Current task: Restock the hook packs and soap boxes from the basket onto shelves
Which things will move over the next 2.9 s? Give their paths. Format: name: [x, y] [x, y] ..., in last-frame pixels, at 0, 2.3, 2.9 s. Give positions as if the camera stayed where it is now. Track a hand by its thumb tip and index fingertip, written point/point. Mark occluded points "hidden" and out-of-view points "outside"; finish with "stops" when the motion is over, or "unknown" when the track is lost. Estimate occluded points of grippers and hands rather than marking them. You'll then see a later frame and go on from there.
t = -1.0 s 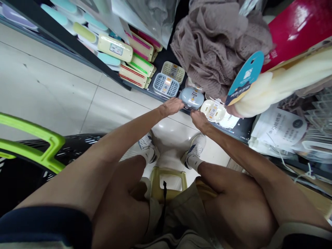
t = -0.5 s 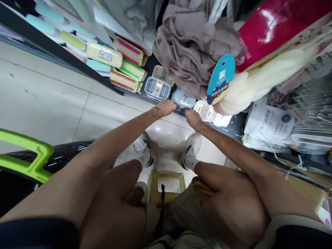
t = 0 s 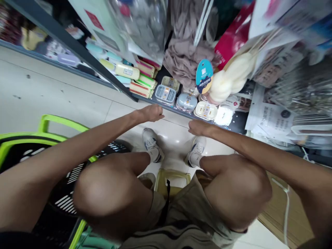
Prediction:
blue-gray oval soap box: hidden outside [172, 153]
left hand: [165, 116]/[161, 116] outside [186, 132]/[183, 137]
right hand: [189, 132]/[193, 131] [201, 134]/[202, 131] [198, 166]/[187, 131]

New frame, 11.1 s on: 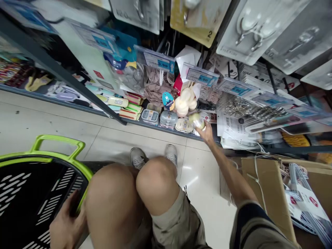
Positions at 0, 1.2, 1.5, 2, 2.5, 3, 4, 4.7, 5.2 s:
yellow-green oval soap box: [197, 122] [165, 174] [163, 168] [164, 169] [164, 168] [180, 152] hidden [187, 126] [187, 126]
right hand: [196, 127]/[204, 121] [180, 152]/[172, 160] [177, 150]/[170, 160] [186, 147]/[175, 163] [177, 152]/[175, 155] [188, 147]/[187, 149] unknown

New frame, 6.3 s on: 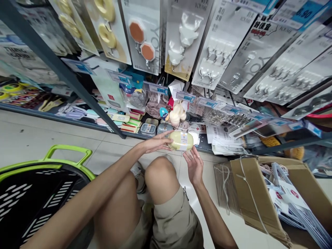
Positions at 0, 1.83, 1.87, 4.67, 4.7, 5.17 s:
yellow-green oval soap box: [182, 140] [156, 144] [156, 144] [159, 118] [159, 118] hidden
left hand: [174, 140]/[176, 131] [161, 143]/[159, 140] [161, 144]/[159, 140] unknown
right hand: [193, 154]/[193, 146] [164, 153]/[171, 140] [164, 153]/[171, 140] unknown

